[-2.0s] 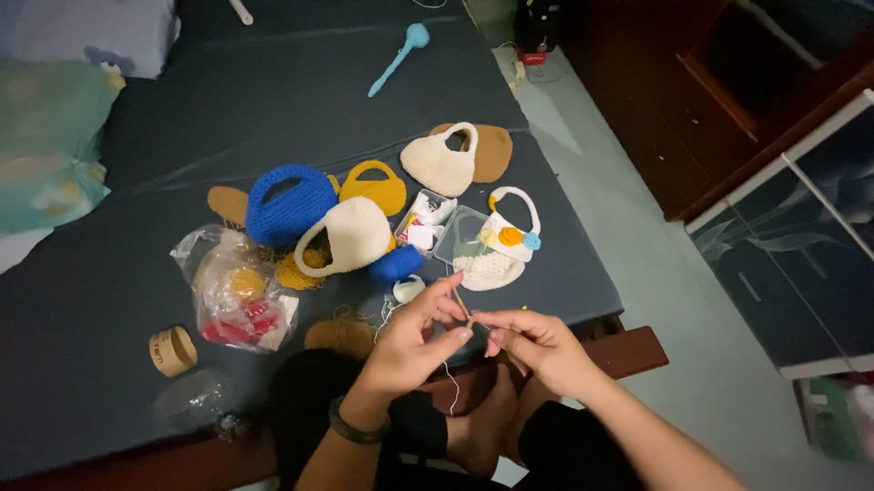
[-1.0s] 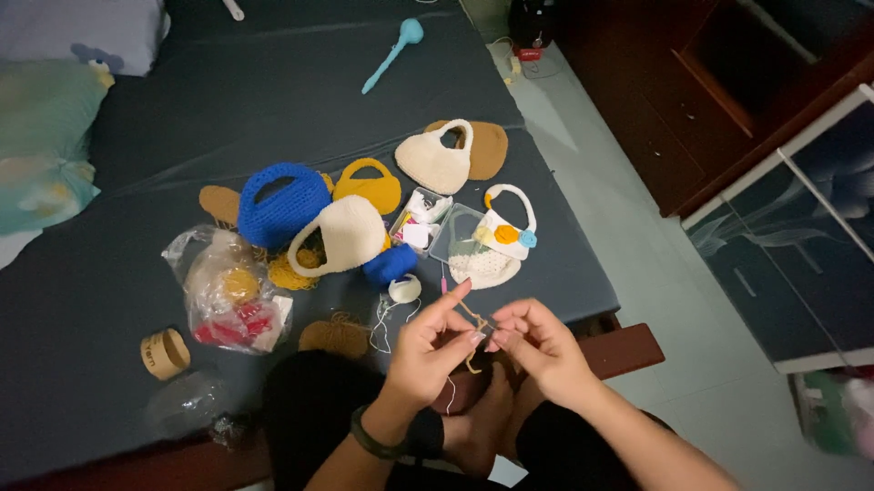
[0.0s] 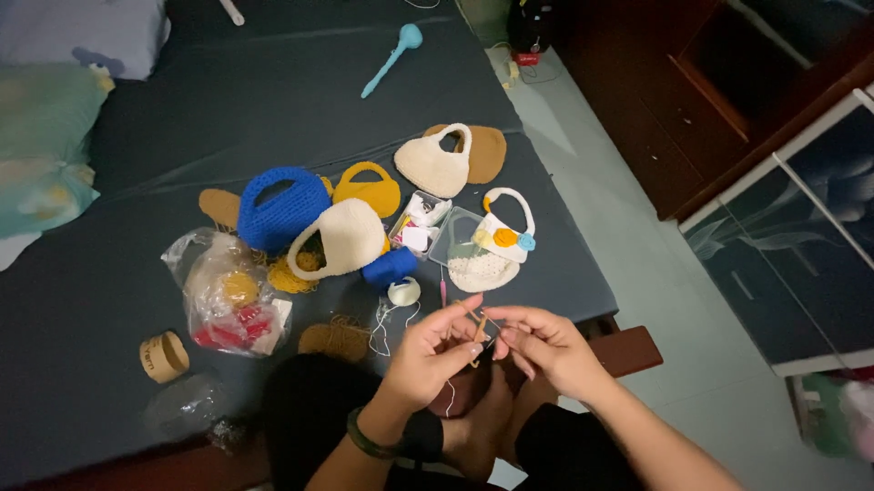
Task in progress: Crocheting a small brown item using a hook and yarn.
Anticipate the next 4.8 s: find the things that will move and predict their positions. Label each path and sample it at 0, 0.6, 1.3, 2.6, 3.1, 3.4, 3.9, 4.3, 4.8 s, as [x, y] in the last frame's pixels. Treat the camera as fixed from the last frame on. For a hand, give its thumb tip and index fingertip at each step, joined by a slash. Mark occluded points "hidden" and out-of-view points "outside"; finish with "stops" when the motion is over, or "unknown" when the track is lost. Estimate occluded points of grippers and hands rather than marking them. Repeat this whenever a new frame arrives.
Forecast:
left hand: [478, 352]/[482, 300] [462, 351]/[477, 300] [470, 339]/[474, 328] [472, 343]/[474, 338] [476, 348]/[478, 297] [476, 348]/[471, 284] [466, 339]/[469, 289] stops
right hand: [510, 333]/[487, 315] [510, 331]/[490, 315] [501, 340]/[481, 323] [514, 330]/[492, 317] [506, 335]/[489, 322] [500, 344]/[484, 329] [501, 342]/[483, 328] [514, 348]/[485, 333] [524, 358]/[481, 339]

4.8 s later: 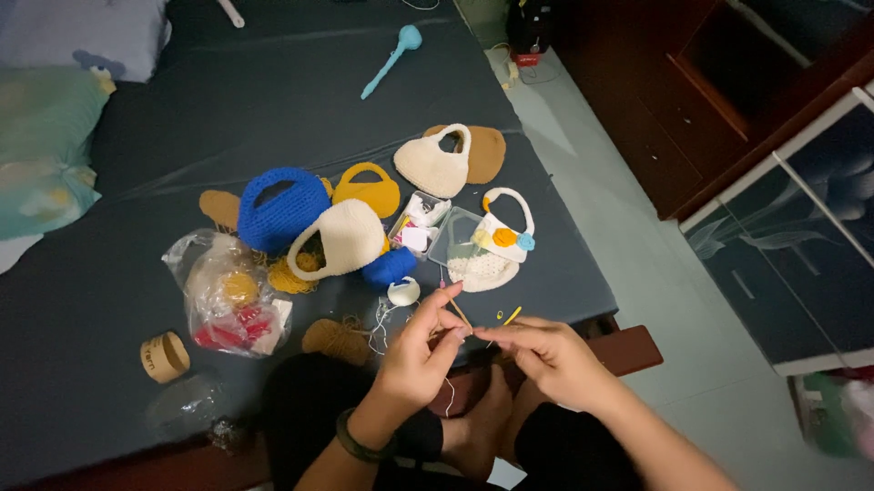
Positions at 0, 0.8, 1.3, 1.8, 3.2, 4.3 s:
small brown crochet piece: [470, 330] [471, 321] [470, 317] [470, 317] [487, 325] [474, 329]
left hand: [460, 336]/[461, 287] [465, 335]/[459, 289] [468, 335]/[461, 296] [470, 336]/[457, 286] [482, 336]/[470, 286] [465, 339]/[471, 300]
right hand: [522, 358]/[480, 339] [516, 351]/[480, 327] [504, 340]/[480, 319] [501, 339]/[478, 319] [502, 330]/[496, 321] [506, 342]/[477, 319]

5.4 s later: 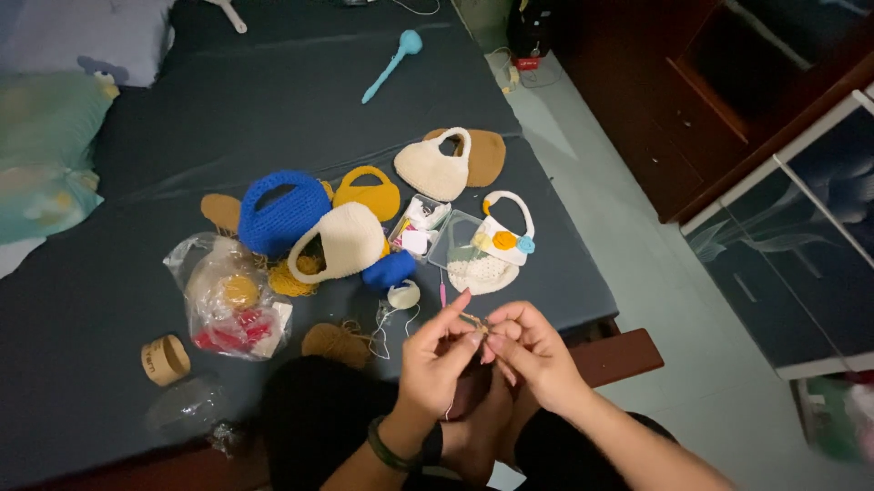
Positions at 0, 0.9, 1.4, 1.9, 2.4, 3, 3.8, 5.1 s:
left hand: [477, 342]/[473, 297] [456, 339]/[467, 326] [468, 346]/[471, 343] [468, 344]/[476, 333] [464, 343]/[475, 315] [468, 340]/[475, 317] [471, 336]/[476, 317] [467, 341]/[473, 318]
right hand: [495, 339]/[490, 321] [501, 351]/[487, 340] [502, 346]/[481, 327] [508, 342]/[488, 328] [511, 349]/[488, 336] [518, 356]/[483, 333] [504, 344]/[486, 329] [505, 348]/[476, 328]

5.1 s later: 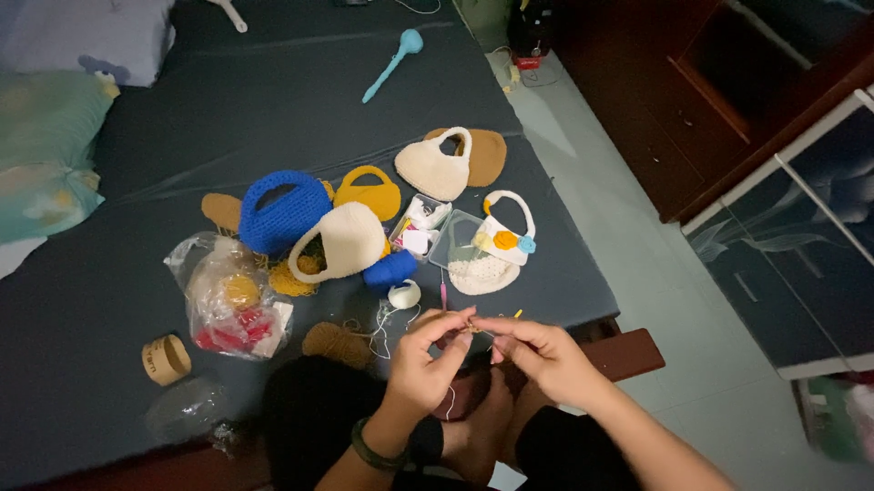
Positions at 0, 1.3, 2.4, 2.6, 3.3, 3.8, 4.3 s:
left hand: [468, 340]/[474, 317] [473, 342]/[478, 318] [462, 345]/[465, 329] [456, 342]/[456, 312] [455, 346]/[462, 318] [463, 344]/[468, 317] [464, 347]/[471, 320]
right hand: [505, 347]/[477, 327] [498, 345]/[480, 334] [483, 343]/[483, 330] [486, 345]/[483, 330] [505, 354]/[495, 352] [496, 346]/[475, 329] [495, 343]/[475, 329]

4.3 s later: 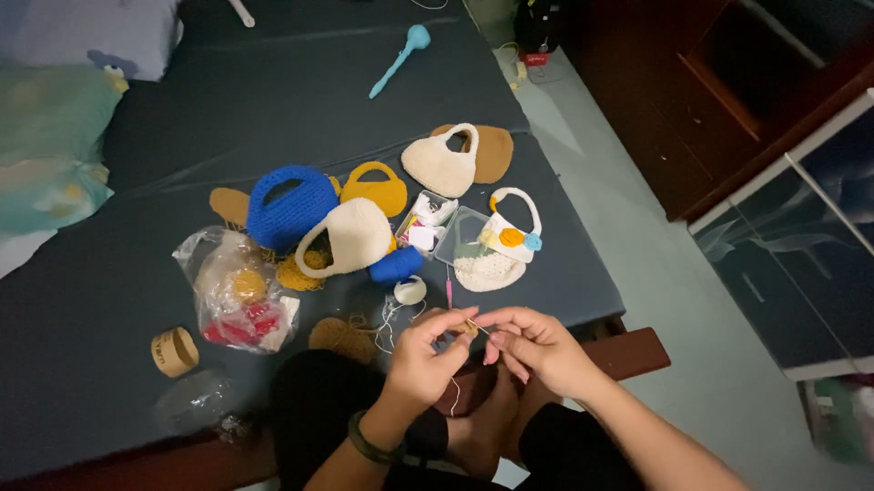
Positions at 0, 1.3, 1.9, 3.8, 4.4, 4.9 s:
brown yarn ball: [343, 338] [409, 321] [379, 323] [432, 299] [411, 307] [394, 290]
yellow-handled metal crochet hook: [493, 337] [509, 281] [549, 262] hidden hidden hidden
small brown crochet piece: [468, 329] [484, 273] [527, 254] hidden hidden hidden
left hand: [467, 343]/[474, 315] [398, 240]/[400, 225] [382, 300]/[392, 280] [415, 324]/[417, 281] [409, 315]/[390, 279] [395, 283]/[375, 275]
right hand: [499, 339]/[478, 324] [505, 285]/[491, 265] [546, 265]/[538, 246] unknown

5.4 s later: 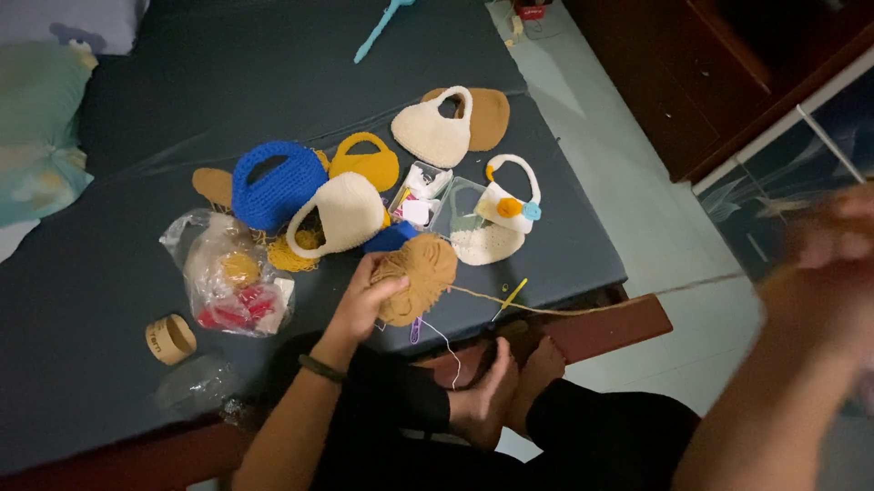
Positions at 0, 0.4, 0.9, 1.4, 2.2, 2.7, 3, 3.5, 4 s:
brown yarn ball: [415, 278] [446, 262] [450, 256] [461, 278] [461, 307] [462, 309] [462, 311] [472, 318] [425, 295]
yellow-handled metal crochet hook: hidden [526, 288] [518, 288] [532, 288] [524, 309] [526, 311] [527, 310] [558, 272] [539, 284]
small brown crochet piece: hidden [500, 278] [508, 289] [518, 282] [511, 308] [516, 309] [518, 308] [542, 281] [496, 311]
left hand: [403, 281]/[397, 257] [450, 295]/[416, 243] [458, 284]/[408, 240] [466, 297]/[430, 248] [471, 304]/[453, 264] [472, 308]/[452, 265] [471, 310]/[452, 265] [464, 338]/[453, 276] [413, 318]/[414, 272]
right hand: [831, 196]/[840, 186] [498, 293]/[498, 287] [476, 301]/[489, 283] [500, 287]/[504, 284] [508, 310]/[496, 303] [510, 311]/[496, 300] [506, 306]/[498, 306] [533, 286]/[537, 295] [510, 261]/[507, 267]

